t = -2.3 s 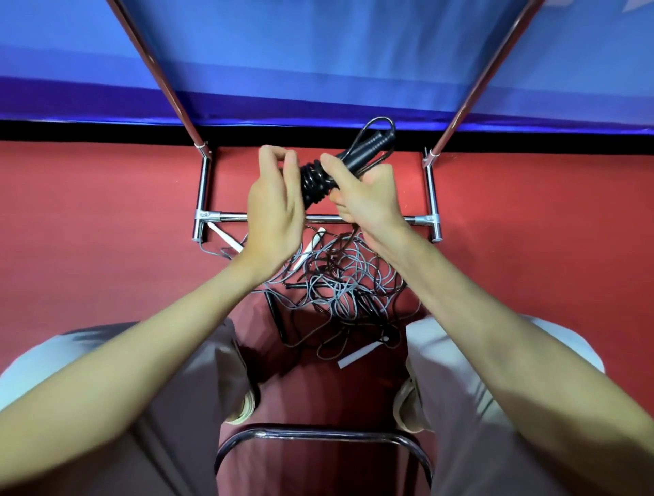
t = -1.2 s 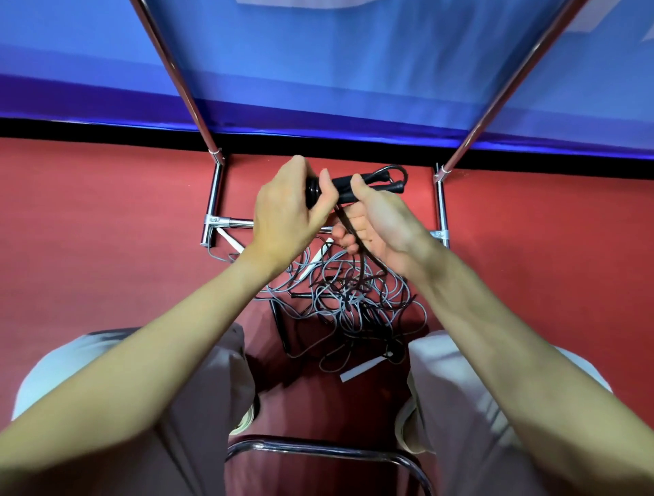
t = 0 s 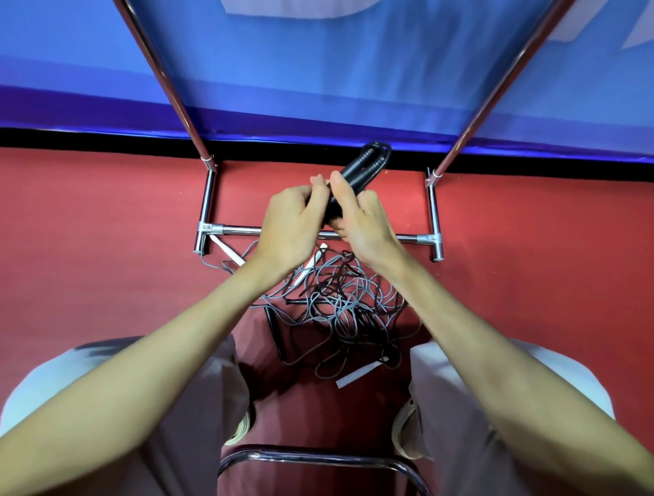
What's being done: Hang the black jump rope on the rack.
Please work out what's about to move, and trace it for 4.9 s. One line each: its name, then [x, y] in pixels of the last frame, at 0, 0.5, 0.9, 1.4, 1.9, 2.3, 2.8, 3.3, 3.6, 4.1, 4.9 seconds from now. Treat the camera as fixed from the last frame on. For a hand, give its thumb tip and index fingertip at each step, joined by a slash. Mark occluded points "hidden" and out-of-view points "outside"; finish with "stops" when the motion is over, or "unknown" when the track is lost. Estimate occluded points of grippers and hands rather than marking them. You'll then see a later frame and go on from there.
black jump rope: [332, 201] [296, 180] [325, 224] [343, 226] [342, 210] [329, 213] [319, 193] [314, 201] [325, 224] [332, 219] [320, 216]
left hand: [322, 172]/[321, 220] [272, 155]/[282, 198] [335, 232]/[315, 228] [337, 240]/[326, 209] [346, 211]/[327, 213] [327, 184]/[330, 226] [298, 171]/[300, 207] [292, 179]/[292, 204] [312, 205]/[299, 219] [336, 216]/[315, 199] [313, 190]/[320, 224]
right hand: [333, 178]/[320, 215] [317, 201]/[300, 222] [340, 181]/[348, 224] [342, 188]/[360, 224] [351, 195]/[362, 212] [335, 190]/[341, 216] [330, 163]/[326, 228] [322, 210]/[319, 231] [329, 182]/[323, 243] [329, 202]/[335, 231] [319, 191]/[321, 230]

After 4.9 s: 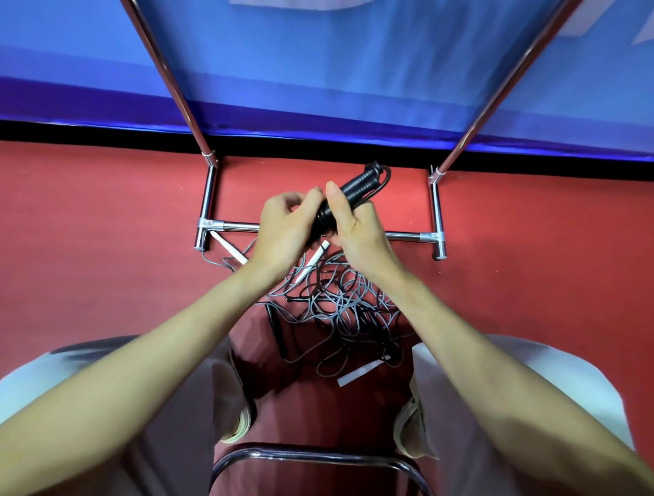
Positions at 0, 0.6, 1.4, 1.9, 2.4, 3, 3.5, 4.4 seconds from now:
black jump rope: [326, 212] [321, 207] [304, 218] [299, 216] [323, 222] [305, 213] [296, 202] [315, 230]
left hand: [319, 186]/[325, 220] [310, 180]/[302, 210] [318, 230]/[299, 213] [318, 222]/[293, 206] [335, 239]/[316, 224] [298, 186]/[319, 230] [273, 177]/[288, 223] [299, 219]/[289, 236]
right hand: [325, 186]/[326, 226] [330, 189]/[323, 228] [314, 196]/[324, 240] [323, 190]/[320, 220] [333, 204]/[336, 235] [317, 191]/[337, 240] [308, 191]/[307, 235] [326, 186]/[313, 246]

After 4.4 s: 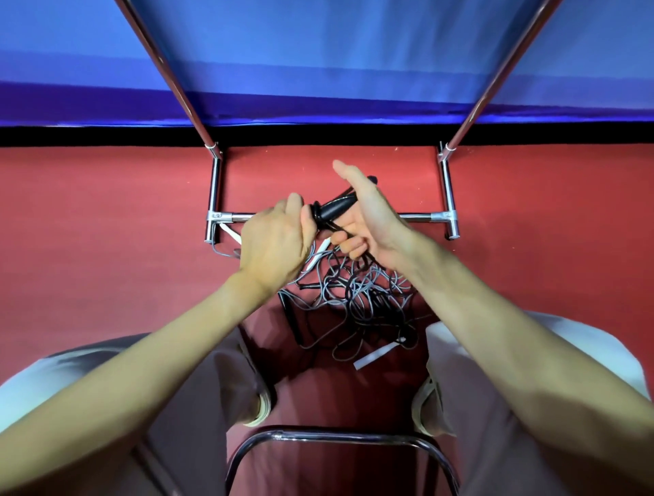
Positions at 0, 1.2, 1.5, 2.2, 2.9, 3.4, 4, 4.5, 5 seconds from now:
black jump rope: [321, 214] [297, 186] [317, 195] [323, 200] [324, 196] [332, 198] [322, 177] [304, 172] [320, 204]
left hand: [303, 203]/[295, 222] [286, 154]/[301, 192] [293, 170]/[294, 213] [317, 155]/[339, 214] [325, 167]/[339, 219] [334, 176]/[345, 191] [319, 162]/[322, 186] [294, 152]/[291, 181] [314, 184]/[299, 200]
right hand: [329, 167]/[320, 230] [327, 185]/[322, 214] [330, 175]/[320, 211] [326, 167]/[333, 215] [328, 163]/[345, 210] [337, 160]/[333, 202] [324, 134]/[330, 189] [315, 171]/[328, 210] [337, 177]/[321, 215]

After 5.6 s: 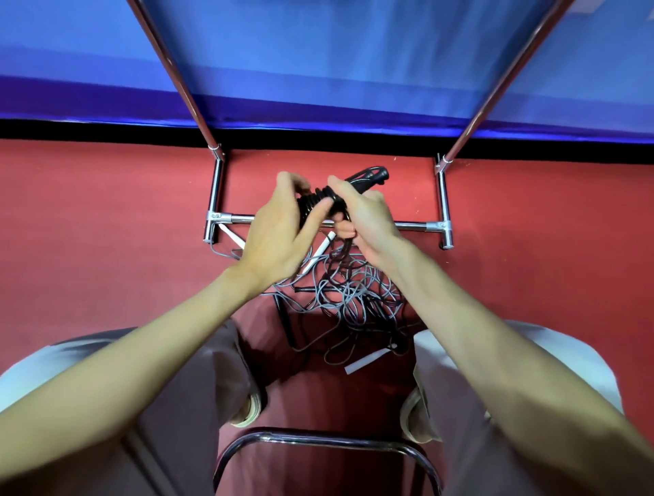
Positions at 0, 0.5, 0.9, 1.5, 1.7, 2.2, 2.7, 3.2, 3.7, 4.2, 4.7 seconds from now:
black jump rope: [323, 201] [321, 196] [324, 192] [290, 168] [303, 176] [325, 206] [335, 210] [330, 201] [329, 184] [286, 162] [314, 191]
left hand: [328, 199]/[308, 193] [327, 169]/[340, 203] [318, 172]/[325, 186] [283, 151]/[291, 168] [292, 152]/[297, 171] [330, 214]/[313, 213] [337, 234]/[320, 201] [331, 171]/[335, 213] [320, 163]/[333, 188] [272, 140]/[288, 179] [311, 185]/[308, 182]
right hand: [328, 182]/[334, 202] [327, 167]/[325, 205] [333, 159]/[337, 219] [324, 168]/[322, 199] [328, 182]/[318, 206] [342, 169]/[333, 224] [344, 189]/[356, 204] [336, 167]/[345, 200] [351, 149]/[334, 203] [328, 180]/[324, 206] [338, 185]/[337, 209]

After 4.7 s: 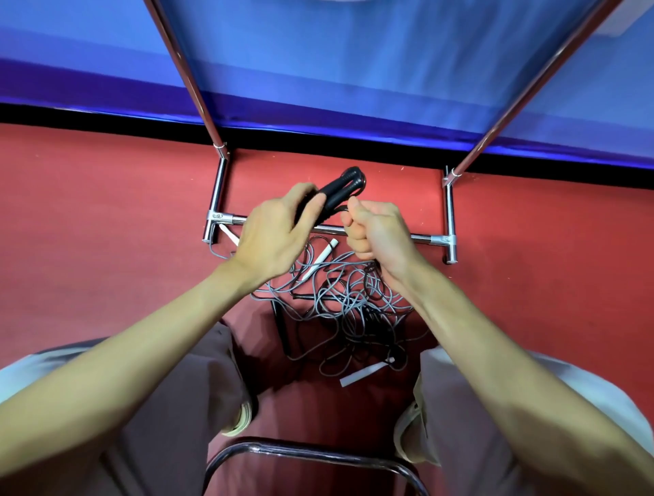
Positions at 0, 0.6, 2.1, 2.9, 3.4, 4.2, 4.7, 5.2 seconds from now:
black jump rope: [323, 202] [333, 233] [295, 196] [330, 218] [338, 215] [325, 206] [311, 199] [314, 198]
left hand: [321, 197]/[317, 191] [324, 251]/[333, 218] [282, 167]/[275, 215] [326, 230]/[321, 211] [355, 233]/[337, 201] [322, 182]/[313, 227] [305, 172]/[300, 225] [313, 176]/[290, 217]
right hand: [348, 198]/[347, 224] [350, 198]/[345, 248] [333, 207]/[324, 235] [355, 213]/[341, 238] [361, 186]/[368, 227] [340, 185]/[353, 230] [345, 205]/[353, 218] [344, 204]/[349, 239]

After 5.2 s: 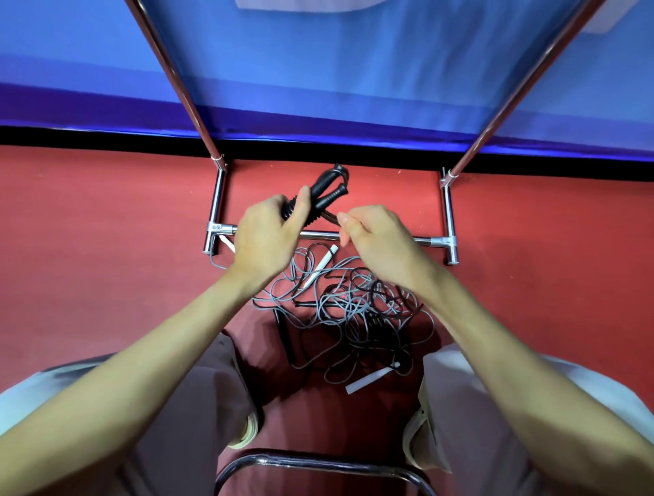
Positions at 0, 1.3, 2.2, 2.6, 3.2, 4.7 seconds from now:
black jump rope: [310, 207] [318, 228] [298, 190] [329, 215] [337, 229] [321, 218]
left hand: [308, 185]/[286, 227] [331, 192]/[341, 245] [294, 154]/[312, 198] [311, 198]/[308, 227] [337, 240]/[326, 220] [316, 194]/[321, 231]
right hand: [340, 211]/[346, 246] [341, 198]/[346, 235] [346, 196]/[352, 219] [351, 210]/[356, 237] [352, 208]/[349, 244] [350, 231]/[353, 235]

